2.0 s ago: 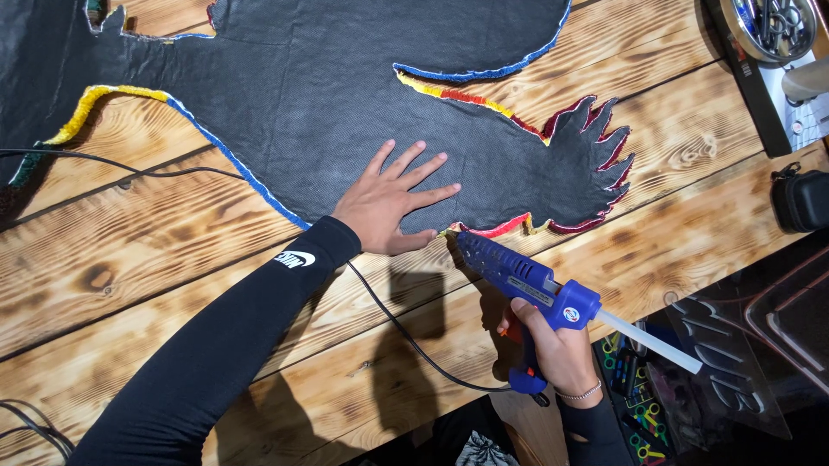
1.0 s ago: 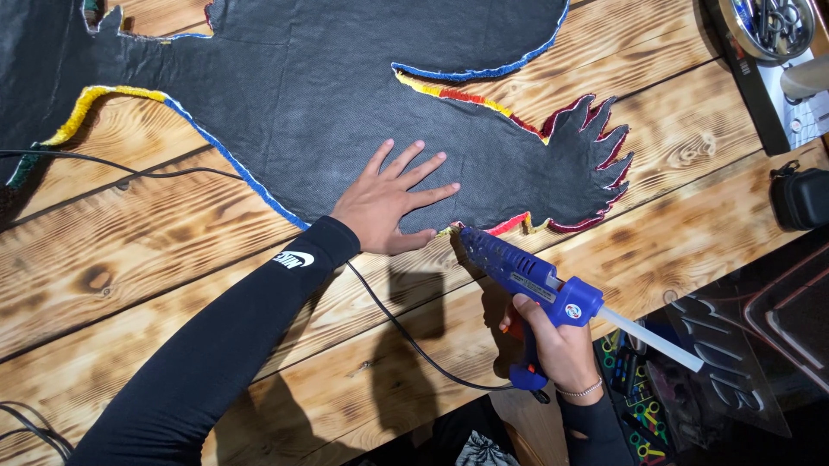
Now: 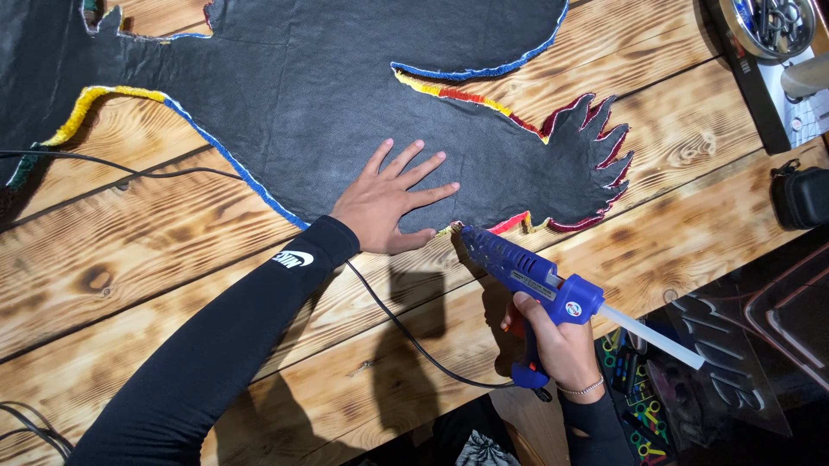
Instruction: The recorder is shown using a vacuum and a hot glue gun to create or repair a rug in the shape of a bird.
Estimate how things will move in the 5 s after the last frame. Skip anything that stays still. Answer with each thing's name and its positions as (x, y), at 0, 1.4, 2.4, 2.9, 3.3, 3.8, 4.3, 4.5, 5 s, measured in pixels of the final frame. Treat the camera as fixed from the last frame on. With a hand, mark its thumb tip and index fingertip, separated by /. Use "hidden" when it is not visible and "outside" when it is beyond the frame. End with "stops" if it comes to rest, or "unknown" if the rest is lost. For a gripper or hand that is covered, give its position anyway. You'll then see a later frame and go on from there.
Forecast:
blue hot glue gun: (532, 282) (532, 285) (529, 292) (528, 301) (524, 295) (524, 298) (532, 304) (532, 303) (526, 299)
left hand: (436, 237)/(456, 188) (436, 236)/(458, 200) (420, 223)/(459, 204) (423, 213)/(468, 210) stops
right hand: (521, 296)/(511, 303) (520, 297)/(512, 310) (514, 307)/(510, 321) (510, 317)/(504, 327) (505, 311)/(501, 321) (505, 313)/(501, 323) (511, 320)/(506, 324) (514, 320)/(507, 324) (508, 316)/(502, 320)

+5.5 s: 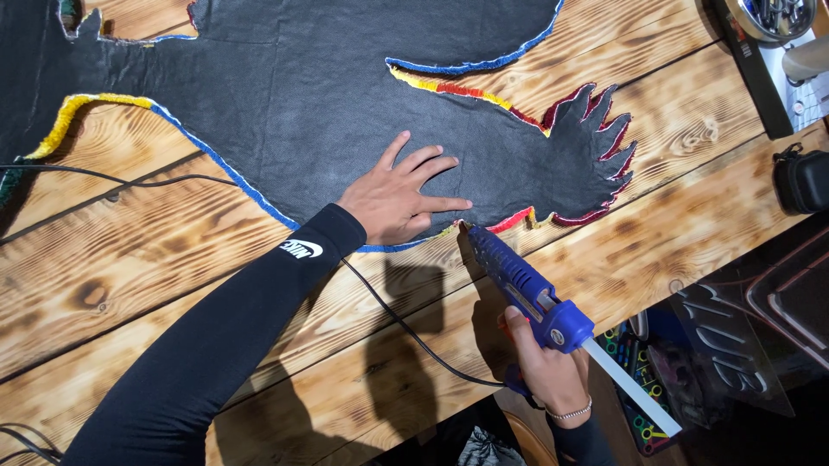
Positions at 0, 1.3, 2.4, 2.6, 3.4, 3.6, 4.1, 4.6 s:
blue hot glue gun: (530, 294) (549, 303) (567, 301) (583, 299) (606, 302) (606, 298) (616, 275) (640, 264)
left hand: (425, 212)/(468, 208) (426, 214)/(467, 207) (423, 219)/(463, 203) (443, 213)/(466, 195) (496, 258)/(500, 253) (511, 258)/(508, 257) (552, 289)/(517, 228) (564, 290)/(521, 232)
right hand: (512, 312)/(509, 315) (529, 323)/(525, 325) (546, 318)/(538, 315) (561, 314)/(552, 303) (600, 318)/(579, 297) (600, 313)/(579, 293) (614, 294)/(587, 281) (639, 281)/(609, 267)

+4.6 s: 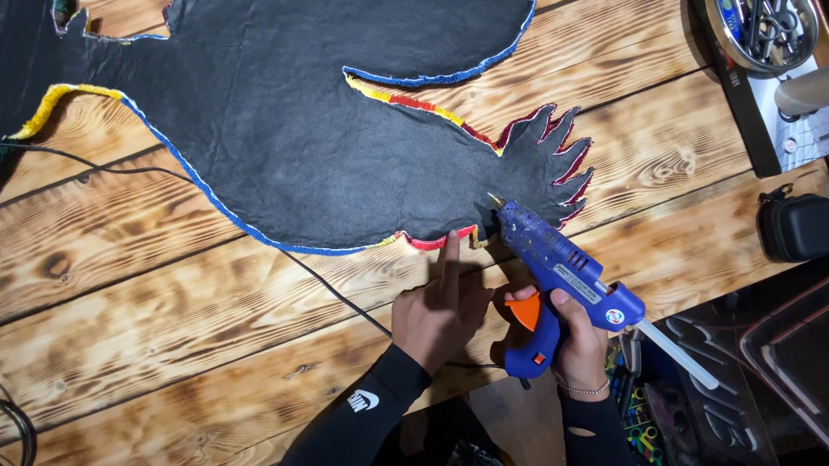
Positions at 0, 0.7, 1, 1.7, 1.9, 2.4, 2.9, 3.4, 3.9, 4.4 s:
blue hot glue gun: (565, 274) (576, 275) (598, 278) (622, 285) (623, 286) (617, 283) (609, 280) (594, 278) (584, 275) (574, 271)
left hand: (489, 292)/(448, 231) (477, 296)/(439, 237) (479, 296)/(446, 231) (484, 293)/(456, 228) (484, 291)/(455, 228) (462, 292)/(464, 237) (463, 305)/(464, 247) (400, 264)/(368, 216) (399, 256)/(360, 204) (381, 240)/(346, 201)
right hand: (560, 291)/(537, 275) (571, 291)/(544, 274) (604, 294)/(567, 271) (632, 303)/(598, 273) (633, 305)/(599, 275) (628, 302)/(594, 274) (620, 297)/(585, 269) (604, 295)/(572, 268) (596, 294)/(563, 265) (585, 290)/(552, 263)

